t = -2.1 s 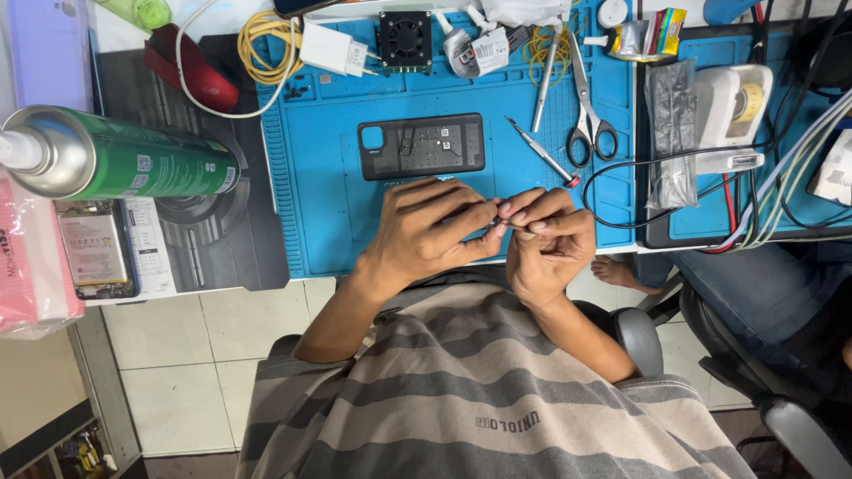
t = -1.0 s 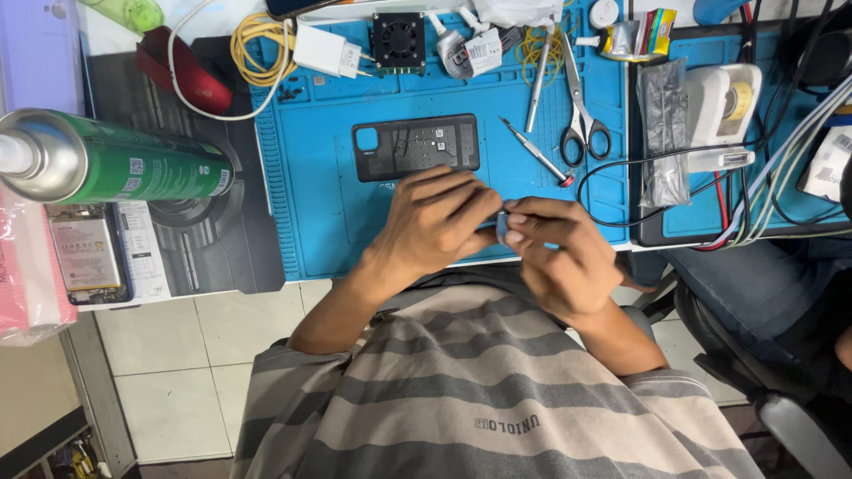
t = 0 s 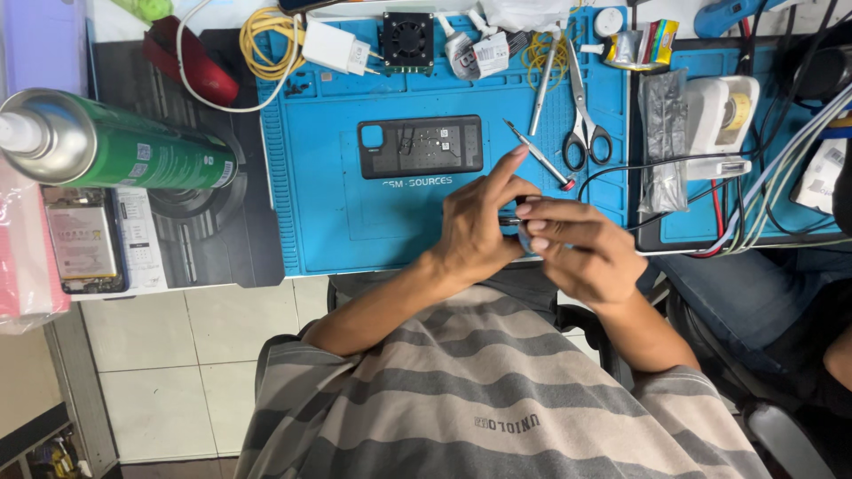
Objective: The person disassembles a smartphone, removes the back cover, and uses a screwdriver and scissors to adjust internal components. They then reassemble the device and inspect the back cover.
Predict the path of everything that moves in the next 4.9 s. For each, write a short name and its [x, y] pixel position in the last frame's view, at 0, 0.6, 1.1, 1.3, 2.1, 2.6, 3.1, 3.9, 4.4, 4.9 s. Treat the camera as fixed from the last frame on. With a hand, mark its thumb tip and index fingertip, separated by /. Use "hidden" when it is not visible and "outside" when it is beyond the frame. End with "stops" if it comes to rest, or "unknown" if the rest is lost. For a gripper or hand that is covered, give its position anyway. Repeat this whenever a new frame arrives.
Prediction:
dark smartphone body without back cover: [507, 221] [478, 209] [476, 207] [476, 207] [491, 214] [496, 210] [496, 213] [494, 208] [492, 211] [495, 215]
small blue-gray pry pick: [524, 238] [515, 210] [530, 217] [536, 220] [556, 230] [556, 212] [549, 217] [546, 215] [548, 219] [524, 219]
left hand: [544, 215]/[515, 149] [515, 213]/[522, 134] [512, 213]/[529, 127] [510, 211]/[530, 129] [536, 232]/[529, 219] [520, 212]/[527, 205] [520, 218]/[513, 200] [504, 218]/[501, 205] stops
right hand: [517, 242]/[539, 244] [534, 207]/[543, 216] [544, 212]/[565, 222] [541, 215]/[564, 223] [557, 233]/[562, 236] [571, 211]/[570, 214] [551, 213]/[563, 218] [548, 211]/[560, 221] [550, 219]/[560, 224] [526, 218]/[534, 222]

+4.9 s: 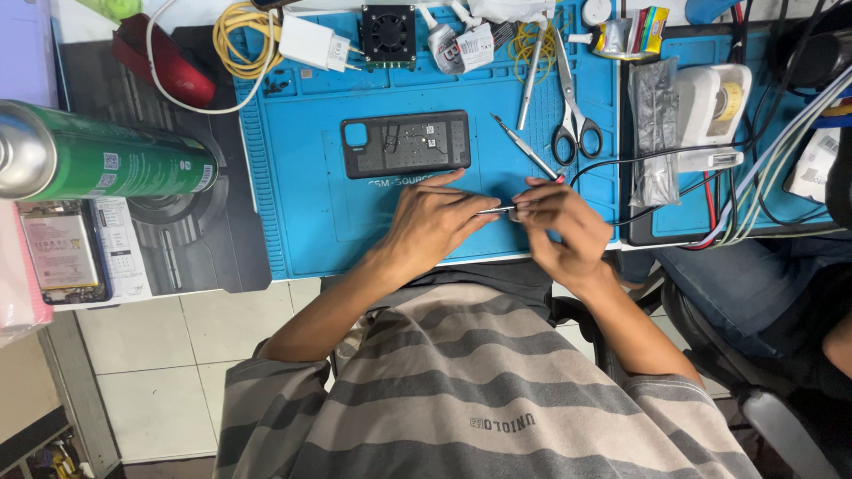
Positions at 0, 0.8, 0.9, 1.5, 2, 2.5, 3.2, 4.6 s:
dark smartphone body without back cover: [485, 210] [461, 215] [459, 215] [453, 211] [448, 218] [454, 226] [494, 206] [495, 213]
small blue-gray pry pick: [514, 214] [481, 224] [474, 223] [469, 214] [460, 224] hidden hidden [515, 230]
left hand: [495, 219]/[494, 206] [467, 223]/[471, 206] [463, 223]/[470, 206] [455, 220]/[448, 204] [454, 227]/[448, 210] [444, 231]/[447, 215] [510, 218]/[491, 193] [513, 225]/[491, 201]
right hand: [516, 213]/[524, 217] [484, 225]/[493, 231] [479, 225]/[488, 233] [479, 214]/[488, 216] [466, 226]/[478, 228] [452, 236]/[476, 238] [525, 203]/[552, 212] [518, 224]/[535, 241]

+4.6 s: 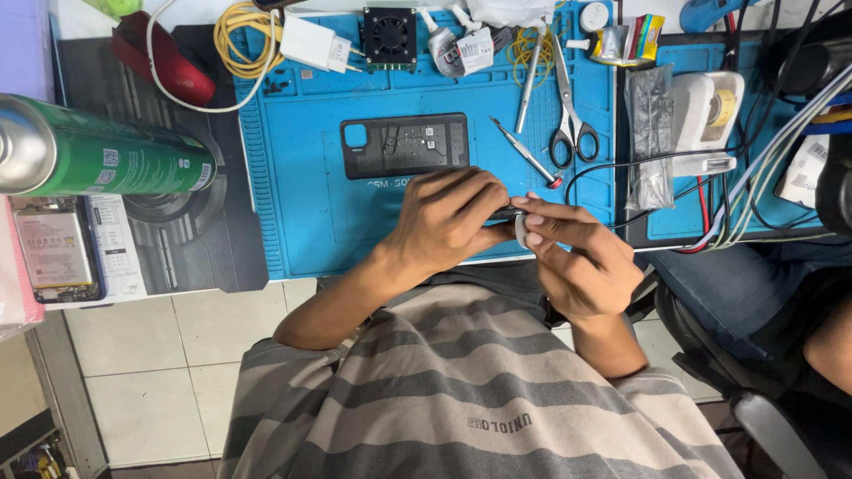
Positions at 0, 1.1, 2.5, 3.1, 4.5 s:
dark smartphone body without back cover: [501, 214] [507, 201] [483, 205] stops
small blue-gray pry pick: [520, 230] hidden [536, 208] hidden hidden
left hand: [517, 227]/[497, 202] [540, 223]/[506, 151] [531, 207]/[533, 157] [558, 226]/[532, 161] [546, 218]/[537, 158]
right hand: [523, 225]/[540, 241] [550, 212]/[579, 218] [542, 199]/[559, 217] [545, 213]/[573, 225] [538, 213]/[558, 225]

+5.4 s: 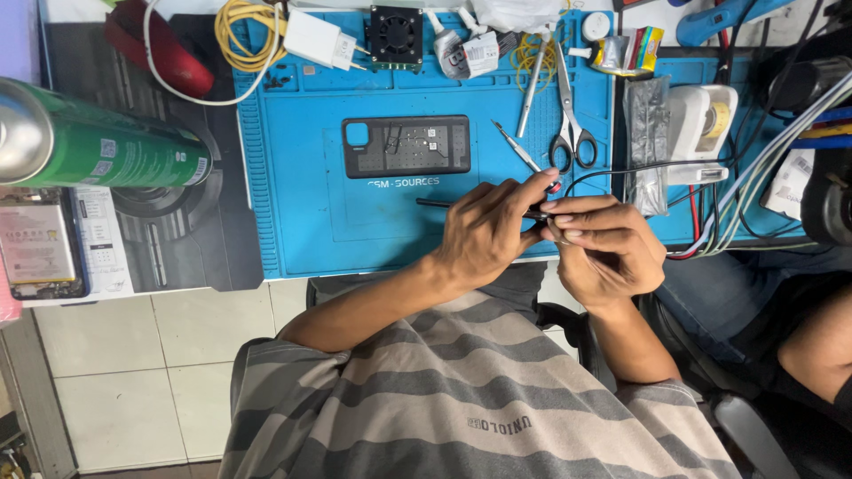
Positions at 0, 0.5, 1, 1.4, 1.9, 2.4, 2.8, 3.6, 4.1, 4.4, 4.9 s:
dark smartphone body without back cover: [487, 209] [488, 209] [487, 209] [486, 208] [481, 205] [482, 207] [495, 207] [481, 208] [477, 206] [503, 208] [522, 219]
small blue-gray pry pick: hidden hidden hidden [541, 231] hidden hidden hidden [511, 227] hidden hidden hidden
left hand: [552, 232]/[546, 170] [558, 233]/[542, 173] [554, 233]/[538, 179] [544, 223]/[537, 176] [549, 221]/[538, 169] [557, 227]/[538, 174] [548, 227]/[510, 174] [510, 213]/[513, 181] [542, 231]/[513, 174] [528, 231]/[506, 168] [507, 228]/[514, 220]
right hand: [550, 217]/[574, 232] [552, 224]/[579, 231] [549, 228]/[574, 236] [531, 218]/[558, 237] [536, 211]/[555, 212] [549, 220]/[571, 223] [544, 222]/[570, 231] [500, 222]/[525, 231] [525, 216]/[550, 218] [558, 217]/[583, 222] [563, 242]/[583, 247]

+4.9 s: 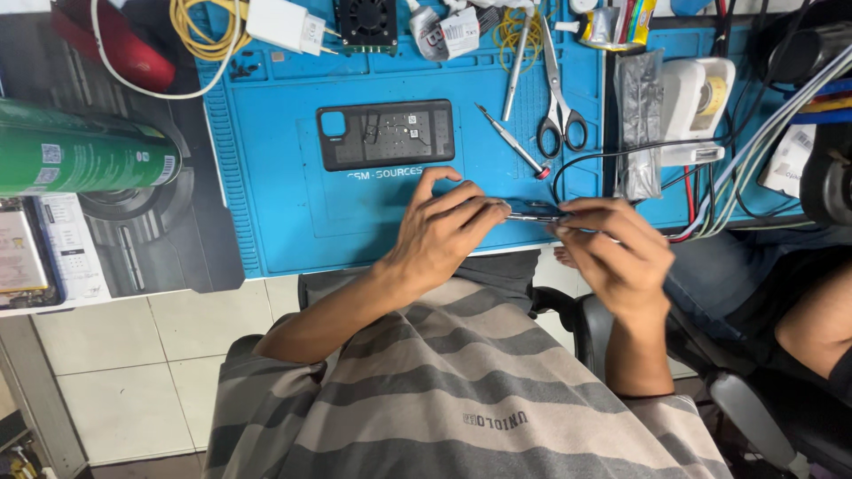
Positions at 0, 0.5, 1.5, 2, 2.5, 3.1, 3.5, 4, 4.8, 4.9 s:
dark smartphone body without back cover: [511, 212] [505, 213] [468, 211] [467, 206] [461, 218] [467, 222] [473, 209] [474, 207] [469, 223] [472, 222]
left hand: [495, 221]/[502, 212] [503, 226]/[501, 202] [461, 223]/[467, 156] [455, 218]/[460, 148] [472, 230]/[457, 209] [473, 233]/[467, 213] [468, 235]/[474, 214] [470, 234]/[477, 212] [493, 248]/[478, 214] [502, 243]/[476, 194]
right hand: [554, 235]/[575, 240] [528, 224]/[547, 229] [462, 228]/[472, 225] [446, 213]/[452, 206] [484, 223]/[511, 226] [477, 235]/[503, 242] [483, 243]/[505, 249] [488, 244]/[507, 252] [497, 250]/[517, 253] [499, 242]/[522, 243]

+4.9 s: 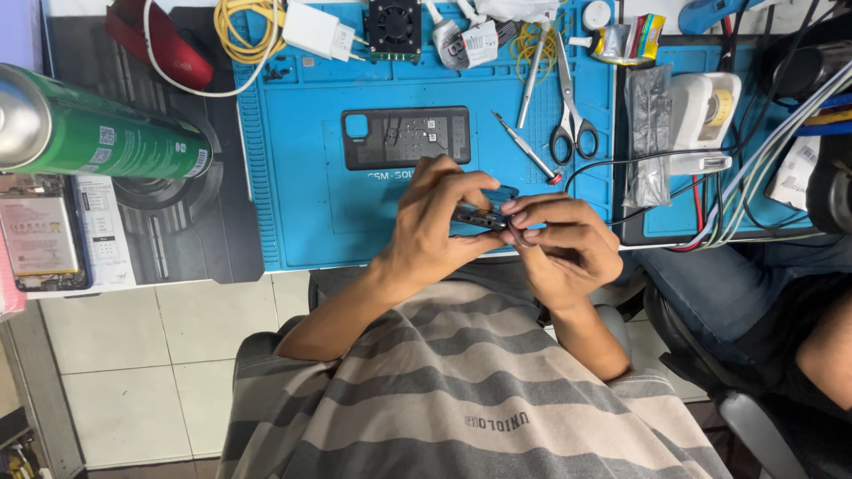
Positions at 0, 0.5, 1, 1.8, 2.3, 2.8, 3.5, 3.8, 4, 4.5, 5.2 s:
dark smartphone body without back cover: [485, 212] [497, 204] [506, 205] [520, 216] [514, 214] [505, 205] [495, 194] [484, 191] [483, 191] [482, 204] [481, 219]
small blue-gray pry pick: hidden hidden [513, 229] [545, 241] [551, 236] hidden hidden hidden hidden hidden hidden
left hand: [512, 235]/[489, 184] [546, 228]/[480, 160] [533, 216]/[504, 165] [542, 224]/[512, 173] [549, 223]/[506, 176] [530, 240]/[491, 135] [510, 228]/[461, 141] [509, 229]/[455, 146] [508, 230]/[453, 147] [497, 243]/[457, 165] [475, 252]/[467, 180]
right hand: [510, 230]/[531, 231] [529, 217]/[556, 219] [505, 227]/[528, 227] [546, 237]/[560, 253] [546, 235]/[565, 249] [569, 229]/[603, 226] [518, 230]/[535, 226] [511, 223]/[531, 225] [511, 225]/[529, 224] [497, 231]/[510, 235] [465, 264]/[484, 258]

